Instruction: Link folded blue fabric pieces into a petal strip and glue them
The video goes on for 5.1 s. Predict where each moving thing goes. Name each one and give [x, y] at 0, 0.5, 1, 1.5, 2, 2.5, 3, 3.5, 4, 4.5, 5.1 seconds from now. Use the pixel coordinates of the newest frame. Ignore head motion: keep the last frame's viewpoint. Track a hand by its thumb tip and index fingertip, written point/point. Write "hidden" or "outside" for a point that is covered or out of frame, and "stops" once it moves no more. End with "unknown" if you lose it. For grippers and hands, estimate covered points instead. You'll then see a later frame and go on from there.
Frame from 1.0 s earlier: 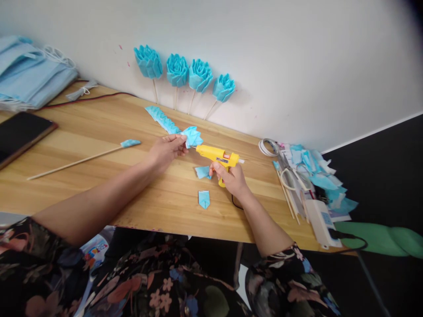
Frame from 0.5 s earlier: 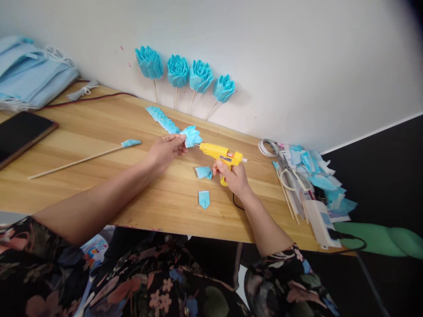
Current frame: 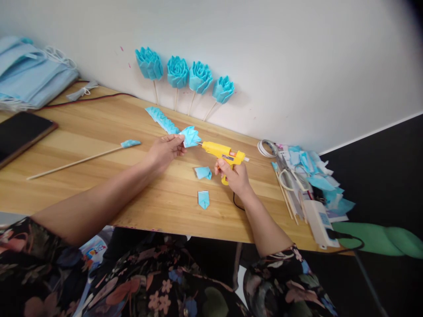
blue fabric petal strip: [190, 137] [186, 133] [184, 130] [185, 131] [189, 136] [196, 142] [197, 144] [197, 145] [198, 147] [196, 144] [194, 142]
folded blue fabric piece: [202, 173] [202, 173] [202, 173] [204, 162] [205, 159] [200, 163] [197, 160] [197, 159] [198, 159] [198, 156] [195, 153]
folded blue fabric piece: [207, 174] [207, 174] [207, 174] [207, 174] [210, 174] [217, 165] [215, 160] stops
left hand: [184, 136]/[184, 141] [181, 133]/[182, 136] [180, 129]/[178, 133] [181, 129]/[180, 135] [186, 134]/[184, 140] [194, 141]/[191, 148] [196, 143]/[192, 151] [197, 145]/[192, 152] [199, 147]/[193, 155] [198, 150]/[193, 148] [195, 145]/[191, 144]
right hand: [218, 159]/[217, 172] [218, 160]/[223, 167] [229, 160]/[230, 153] [205, 162]/[198, 159] [206, 157]/[204, 148] [199, 162]/[203, 152] [199, 157]/[213, 121] [198, 158]/[222, 119] [200, 157]/[217, 118] [205, 151]/[215, 126] [208, 152]/[203, 164]

